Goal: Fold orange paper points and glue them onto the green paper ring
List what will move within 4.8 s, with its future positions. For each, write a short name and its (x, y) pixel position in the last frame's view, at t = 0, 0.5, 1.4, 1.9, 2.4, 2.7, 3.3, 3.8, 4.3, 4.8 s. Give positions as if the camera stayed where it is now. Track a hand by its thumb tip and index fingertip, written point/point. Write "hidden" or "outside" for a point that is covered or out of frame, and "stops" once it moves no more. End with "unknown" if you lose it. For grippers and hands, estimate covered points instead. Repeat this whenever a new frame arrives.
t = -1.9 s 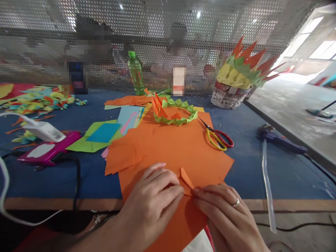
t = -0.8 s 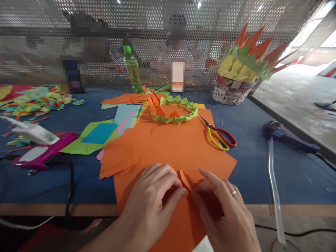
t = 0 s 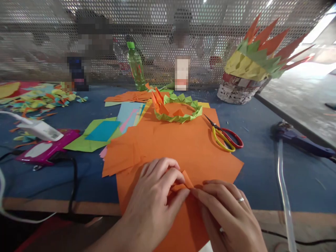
small folded orange paper point: (184, 182) (182, 182) (180, 184) (188, 188) (177, 199) (170, 194) (173, 187) (173, 184) (175, 184) (178, 185)
left hand: (180, 183)/(182, 186) (179, 182)/(180, 165) (160, 180)/(173, 167) (181, 203)/(190, 178) (159, 216)/(175, 199) (154, 225)/(175, 205) (159, 207)/(172, 192) (160, 203)/(173, 189) (175, 201)/(173, 186) (172, 190)/(176, 187)
right hand: (208, 203)/(195, 194) (208, 208)/(194, 199) (208, 208)/(195, 199) (211, 211)/(195, 199) (193, 200)/(182, 175) (183, 191)/(164, 174) (194, 197)/(184, 189) (187, 190)/(182, 190) (191, 190)/(182, 189) (194, 191)/(186, 186)

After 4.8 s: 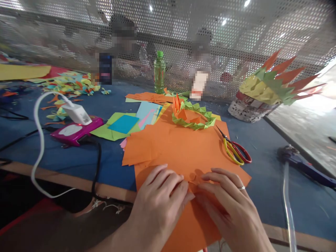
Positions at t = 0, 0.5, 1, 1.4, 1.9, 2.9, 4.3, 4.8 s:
left hand: (189, 188)/(190, 187) (187, 190)/(195, 189) (189, 191)/(195, 194) (185, 185)/(188, 195) (185, 182)/(187, 189) (180, 182)/(187, 163) (179, 180)/(182, 158) (181, 202)/(189, 195)
right hand: (206, 193)/(199, 187) (205, 192)/(199, 193) (204, 192)/(200, 194) (203, 190)/(198, 191) (202, 189)/(202, 191) (206, 189)/(204, 185) (198, 184)/(198, 186) (200, 188)/(198, 176)

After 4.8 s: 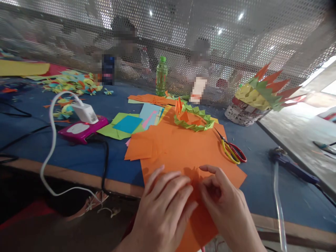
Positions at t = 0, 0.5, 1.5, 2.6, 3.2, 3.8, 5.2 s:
small folded orange paper point: (195, 181) (194, 183) (191, 181) (191, 182) (191, 179) (193, 182) (219, 232)
left hand: (187, 195)/(194, 188) (185, 198)/(194, 195) (183, 193)/(187, 204) (191, 199)/(192, 199) (189, 196)/(190, 200) (187, 197)/(191, 200) outside/(213, 231)
right hand: (202, 183)/(201, 172) (206, 192)/(195, 189) (197, 188)/(198, 192) (197, 189)/(198, 190) (199, 185)/(197, 186) (192, 187)/(197, 176) (223, 227)/(220, 227)

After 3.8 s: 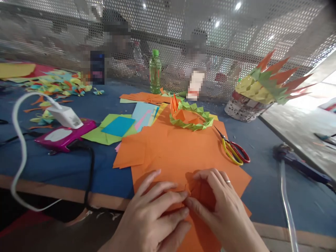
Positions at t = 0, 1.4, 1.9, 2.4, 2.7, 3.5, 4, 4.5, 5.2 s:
small folded orange paper point: (191, 190) outside (202, 159) (195, 136) (190, 130) (184, 125) (187, 128) stops
dark blue hot glue gun: (296, 159) (296, 159) (293, 160) (280, 154) (299, 143) (219, 139) stops
left hand: (184, 211)/(189, 214) outside (216, 170)/(201, 163) (203, 130)/(200, 132) (196, 123)/(195, 123) (188, 118)/(187, 117) (191, 121)/(190, 120) unknown
right hand: (190, 195)/(195, 183) outside (300, 167)/(306, 160) (282, 157)/(287, 153) (288, 145)/(292, 147) (206, 151)/(212, 152) (203, 154)/(212, 154) (205, 153)/(211, 152) (207, 153)/(207, 150)

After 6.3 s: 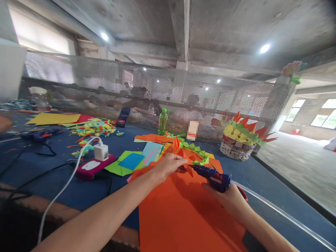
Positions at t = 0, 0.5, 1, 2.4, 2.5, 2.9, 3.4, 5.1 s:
small folded orange paper point: (188, 165) (188, 165) (188, 165) (186, 161) (186, 161) (185, 160) (184, 158) (183, 154)
dark blue hot glue gun: (215, 177) (215, 178) (215, 178) (215, 179) (215, 179) (215, 178) (215, 179) (281, 179)
right hand: (204, 185)/(208, 187) (203, 185)/(209, 189) (204, 186)/(207, 188) (204, 186)/(209, 190) (204, 186)/(208, 189) (204, 186)/(207, 188) (204, 187)/(207, 189) (274, 182)/(275, 178)

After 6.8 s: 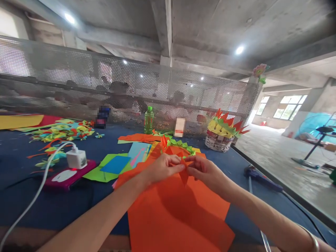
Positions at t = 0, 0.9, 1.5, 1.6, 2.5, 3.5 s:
small folded orange paper point: (184, 172) (205, 168) (219, 168) (218, 168) (193, 176) (215, 170)
green paper ring with orange points: (178, 148) (178, 148) (181, 152) (180, 153) (175, 168) (180, 146)
left hand: (188, 166)/(183, 174) (178, 152)/(176, 148) (183, 157)/(180, 151) (181, 156)/(179, 151) (173, 208)/(176, 187) (172, 144)/(172, 149)
right hand: (185, 168)/(184, 163) (205, 170)/(204, 171) (220, 169)/(216, 172) (218, 168)/(216, 172) (196, 178)/(195, 178) (216, 173)/(214, 172)

